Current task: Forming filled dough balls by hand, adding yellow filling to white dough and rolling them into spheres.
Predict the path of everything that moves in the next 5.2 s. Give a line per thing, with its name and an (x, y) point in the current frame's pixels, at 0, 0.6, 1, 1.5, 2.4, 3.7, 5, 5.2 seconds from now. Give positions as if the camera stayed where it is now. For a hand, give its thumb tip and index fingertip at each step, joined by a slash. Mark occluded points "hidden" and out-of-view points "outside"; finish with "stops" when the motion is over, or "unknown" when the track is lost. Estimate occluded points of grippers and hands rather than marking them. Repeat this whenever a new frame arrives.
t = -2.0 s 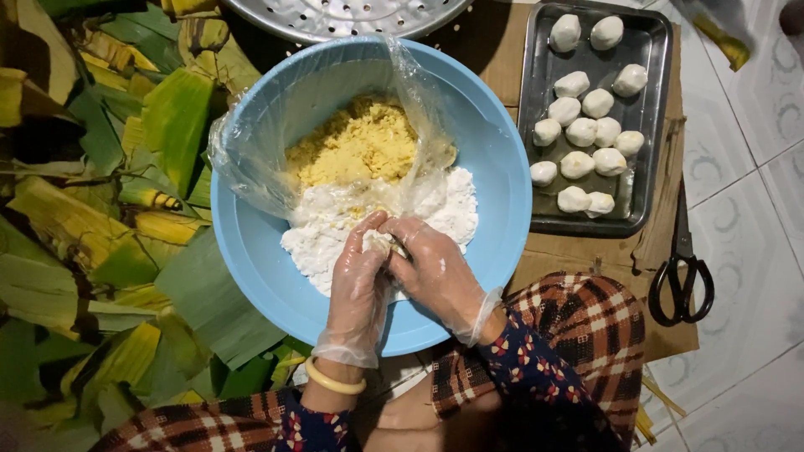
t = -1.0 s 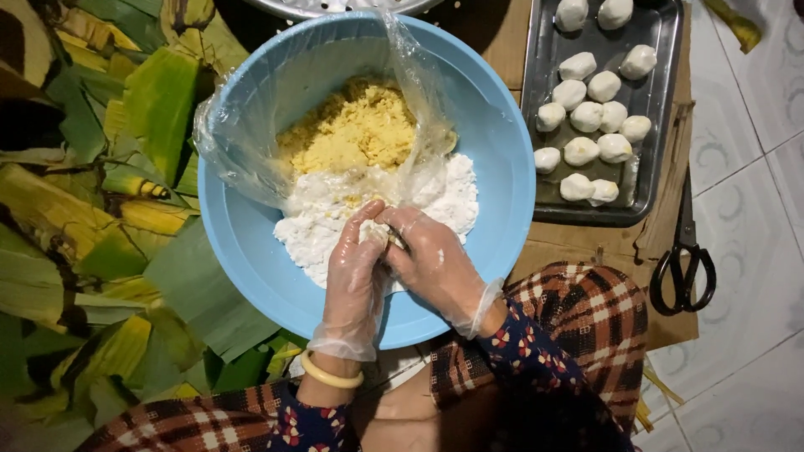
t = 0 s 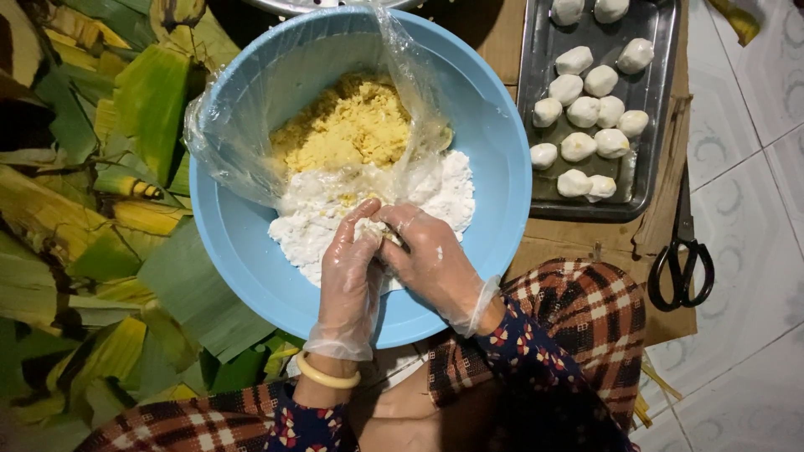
white filled dough ball: (373, 232) (373, 237) (377, 238) (369, 238) (367, 237) (360, 250) (371, 274) (421, 240)
left hand: (376, 239)/(374, 206) (357, 238)/(362, 210) (340, 231)/(369, 196) (364, 234)/(367, 199) (342, 236)/(368, 198) (343, 226)/(361, 208) (320, 240)/(360, 195) (301, 245)/(336, 192)
right hand: (376, 243)/(373, 214) (371, 245)/(369, 218) (382, 237)/(374, 214) (384, 240)/(376, 216) (374, 244)/(363, 228) (363, 259)/(353, 232) (369, 266)/(351, 211) (427, 194)/(401, 206)

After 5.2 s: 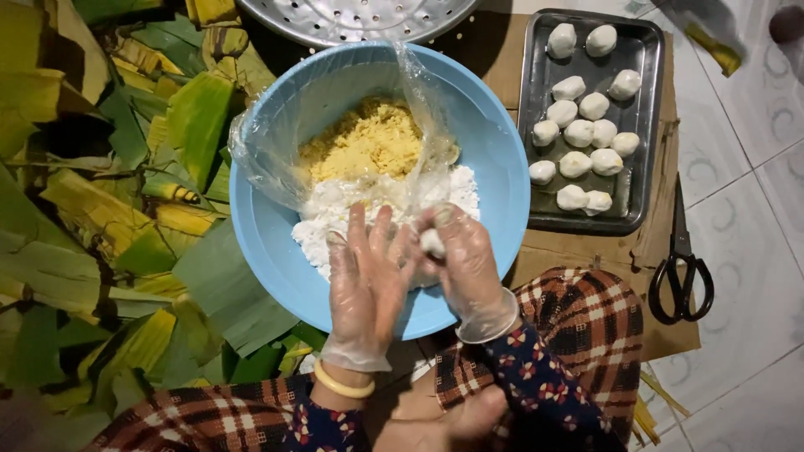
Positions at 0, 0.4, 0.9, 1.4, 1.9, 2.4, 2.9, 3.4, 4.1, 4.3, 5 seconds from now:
white filled dough ball: (432, 244) (409, 269) (388, 275) (395, 250) (420, 264) (457, 265) (585, 194) (620, 202) stops
left hand: (326, 244)/(356, 203) (388, 279)/(376, 214) (339, 224)/(342, 173) (347, 227)/(382, 185) (419, 241)/(422, 203) (372, 205)/(341, 158) (442, 218)/(420, 167) (546, 312)/(541, 299) (253, 231)/(274, 232) (264, 228)/(282, 229) (381, 247)/(380, 227)
right hand: (439, 205)/(414, 217) (407, 249)/(387, 241) (407, 273)/(373, 230) (392, 221)/(386, 174) (434, 236)/(403, 188) (490, 228)/(440, 176) (581, 198)/(588, 182) (560, 198)/(524, 171) (353, 249)/(348, 245) (353, 271)/(326, 269) (392, 244)/(381, 225)

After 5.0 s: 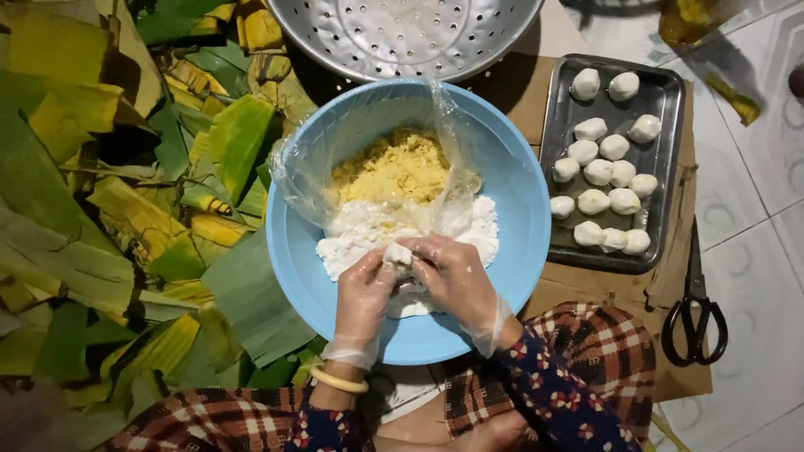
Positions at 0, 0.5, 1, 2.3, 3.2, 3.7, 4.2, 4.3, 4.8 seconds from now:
white filled dough ball: (398, 256) (399, 263) (384, 253) (369, 232) (380, 244) (371, 248) (387, 243) (397, 241) (400, 271)
left hand: (398, 268)/(398, 249) (391, 276)/(394, 248) (378, 255)/(381, 234) (358, 239)/(367, 224) (368, 249)/(364, 231) (367, 253)/(355, 235) (367, 245)/(380, 228) (369, 253)/(392, 223) (379, 255)/(402, 228)
right hand: (411, 266)/(401, 247) (404, 270)/(407, 247) (427, 262)/(422, 226) (391, 244)/(381, 226) (388, 257)/(389, 213) (388, 247)/(389, 236) (390, 260)/(389, 224) (393, 261)/(397, 227) (391, 279)/(389, 254)

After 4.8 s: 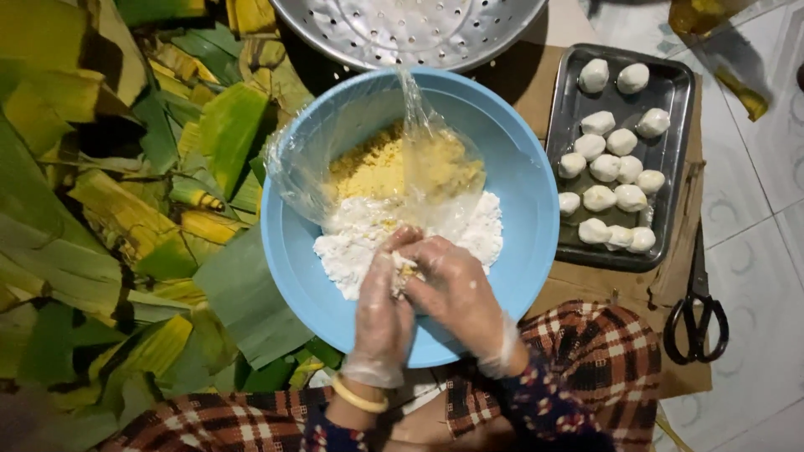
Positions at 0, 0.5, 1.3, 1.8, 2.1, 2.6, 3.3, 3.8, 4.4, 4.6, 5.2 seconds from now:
white filled dough ball: (403, 271) (397, 273) (396, 260) (397, 266) (398, 268) (399, 274) (395, 272) (397, 275) (398, 274) (398, 272) (380, 270)
left hand: (381, 255)/(404, 225) (372, 257)/(389, 240) (386, 257)/(400, 235) (371, 257)/(394, 238) (393, 256)/(402, 244) (395, 257)/(398, 242) (380, 257)/(388, 244) (386, 259)/(395, 245) (391, 261)/(398, 242) (390, 261)/(394, 243) (375, 260)/(374, 242)
right hand: (394, 280)/(391, 253) (387, 285)/(384, 253) (402, 272)/(392, 252) (396, 285)/(393, 258) (397, 279)/(394, 268) (406, 279)/(402, 275) (408, 278)/(398, 270) (406, 279)/(395, 271) (404, 274)/(396, 269) (402, 276)/(396, 267) (406, 276)/(402, 266)

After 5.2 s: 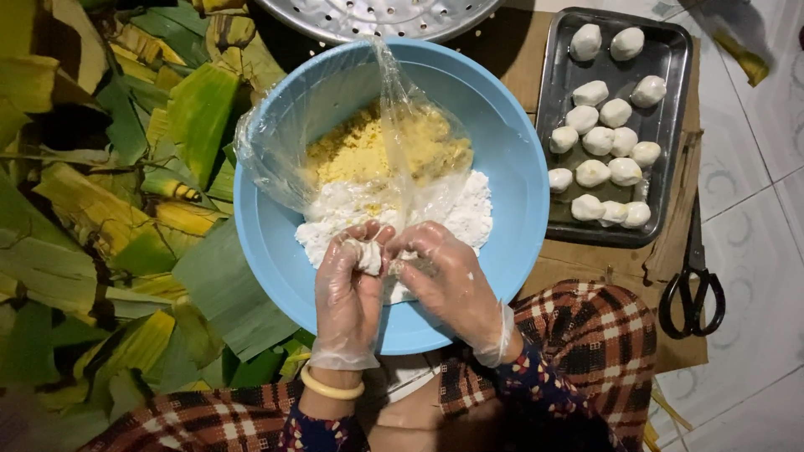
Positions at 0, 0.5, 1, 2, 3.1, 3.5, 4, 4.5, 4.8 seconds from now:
white filled dough ball: (367, 256) (380, 263) (408, 256) (383, 281) (376, 296) (386, 251) (397, 250) (397, 240) (393, 242)
left hand: (361, 246)/(359, 228) (375, 256)/(373, 210) (350, 244)/(365, 205) (351, 259)/(319, 202) (339, 247)/(322, 195) (350, 238)/(388, 215) (395, 248)/(387, 227) (384, 240)/(388, 221) (376, 242)/(387, 221)
right hand: (393, 262)/(388, 252) (370, 285)/(362, 237) (399, 262)/(387, 235) (383, 287)/(360, 261) (399, 273)/(400, 227) (446, 230)/(433, 202) (399, 266)/(392, 225) (426, 241)/(409, 217) (409, 253)/(405, 221)

